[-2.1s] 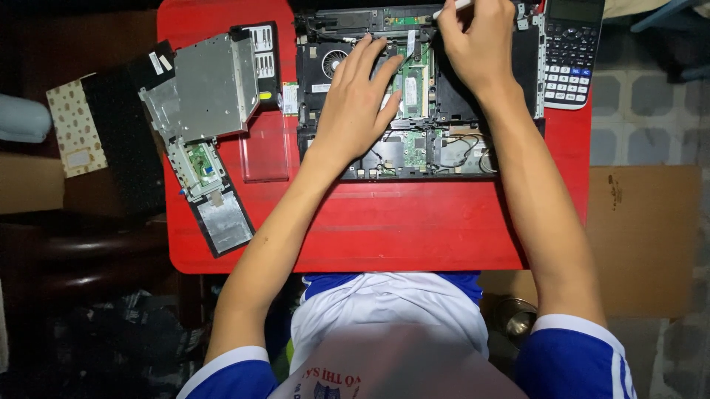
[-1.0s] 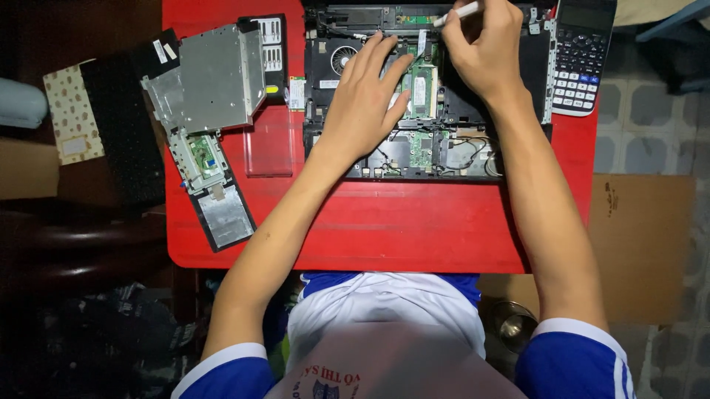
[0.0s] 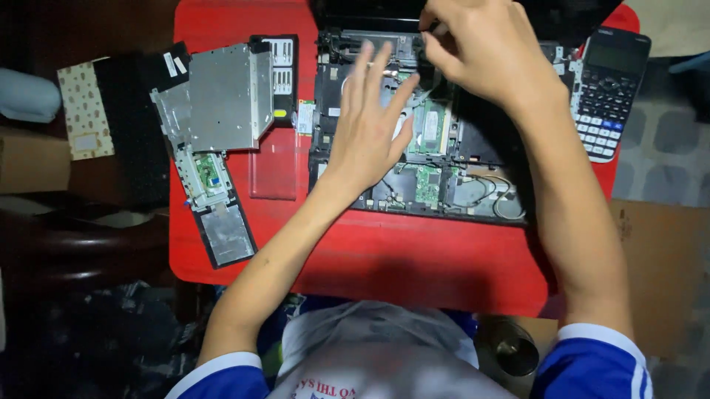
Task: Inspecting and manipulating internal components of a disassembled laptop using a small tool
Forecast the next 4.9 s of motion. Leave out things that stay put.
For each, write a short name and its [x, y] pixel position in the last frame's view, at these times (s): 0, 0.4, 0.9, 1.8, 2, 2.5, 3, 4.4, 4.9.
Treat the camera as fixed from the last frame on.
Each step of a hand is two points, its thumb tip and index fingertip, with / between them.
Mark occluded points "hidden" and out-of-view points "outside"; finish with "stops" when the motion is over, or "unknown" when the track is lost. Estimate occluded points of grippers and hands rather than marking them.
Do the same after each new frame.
small silver screwdriver: [440, 30] [446, 27] [453, 23] [454, 20] [452, 22] stops
left hand: [410, 113]/[415, 77] [402, 106]/[396, 61] stops
right hand: [433, 37]/[430, 22] [413, 36]/[429, 35] [424, 22]/[434, 25] [426, 17]/[437, 19] [425, 18]/[438, 24] [425, 21]/[434, 16] stops

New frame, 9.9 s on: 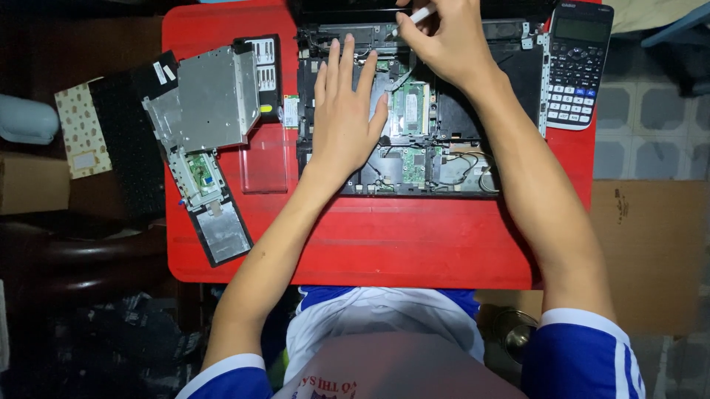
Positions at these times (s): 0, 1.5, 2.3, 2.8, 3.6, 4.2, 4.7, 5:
right hand: [401, 14]/[402, 7] [400, 19]/[404, 6] [403, 20]/[407, 12] [403, 18]/[408, 11] [403, 18]/[407, 8] [403, 18]/[408, 10] [397, 28]/[383, 11] [398, 16]/[401, 7]

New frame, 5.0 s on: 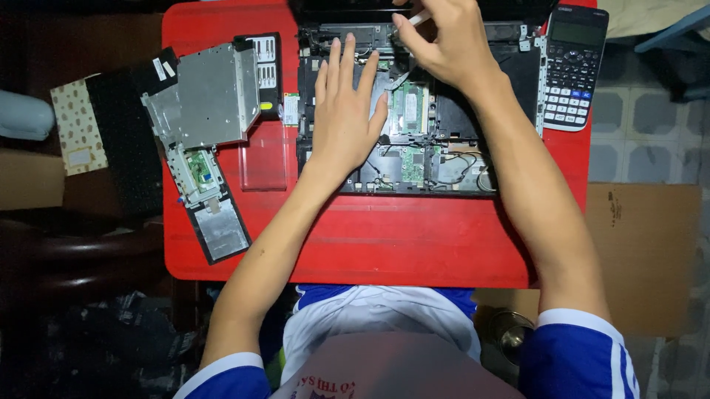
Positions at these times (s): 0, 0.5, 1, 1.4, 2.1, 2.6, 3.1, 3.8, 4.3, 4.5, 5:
left hand: [384, 92]/[374, 51] [385, 92]/[375, 51] [384, 92]/[375, 50] [385, 91]/[375, 51] [385, 93]/[376, 51] [384, 92]/[376, 50] [385, 92]/[377, 50] [385, 92]/[377, 50] [385, 92]/[377, 52] [385, 92]/[377, 51] [399, 96]/[394, 50]
right hand: [400, 16]/[403, 7] [406, 19]/[417, 19] [405, 15]/[415, 16] [398, 12]/outside [398, 13]/[396, 9] [406, 22]/[417, 19] [405, 24]/[416, 18] [401, 11]/[399, 7] [404, 15]/[406, 4] [405, 19]/[419, 20] unknown

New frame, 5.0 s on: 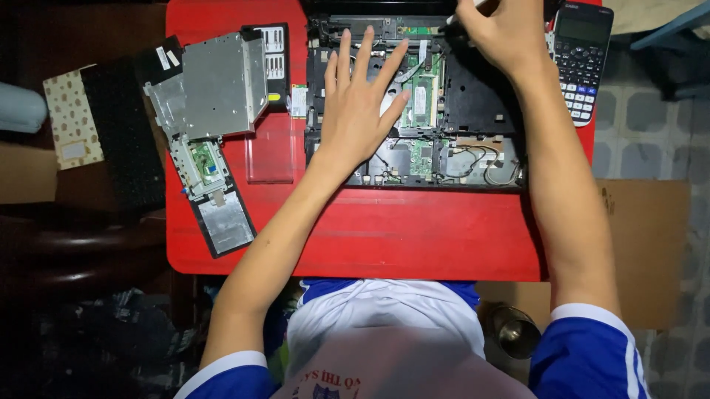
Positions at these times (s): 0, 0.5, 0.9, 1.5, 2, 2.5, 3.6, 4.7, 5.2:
left hand: [407, 88]/[404, 41] [408, 91]/[400, 50] [407, 92]/[400, 50] [407, 95]/[399, 52] [407, 96]/[398, 53] [406, 97]/[399, 57] [406, 94]/[399, 57] [407, 91]/[401, 51] [397, 88]/[406, 76]

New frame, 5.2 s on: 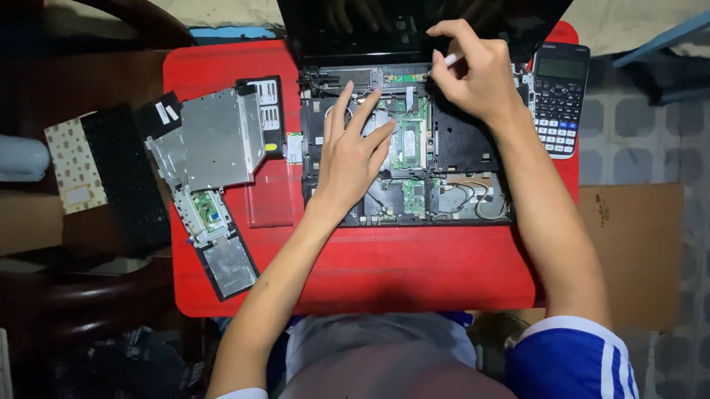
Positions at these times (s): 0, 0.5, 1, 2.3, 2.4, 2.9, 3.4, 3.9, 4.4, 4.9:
small silver screwdriver: [453, 59] [450, 59] [457, 52] hidden hidden [443, 71] [441, 71] [444, 70] [446, 67] [450, 64]
left hand: [387, 135]/[395, 124] [389, 133]/[387, 134] [384, 130]/[382, 132] stops
right hand: [437, 52]/[431, 36] [435, 52]/[430, 37] [441, 44]/[441, 30] [422, 68]/[416, 57] [427, 68]/[416, 54] [414, 56]/[425, 51] [433, 66]/[410, 45] [423, 57]/[418, 51] [429, 60]/[419, 49] [436, 59]/[425, 44]

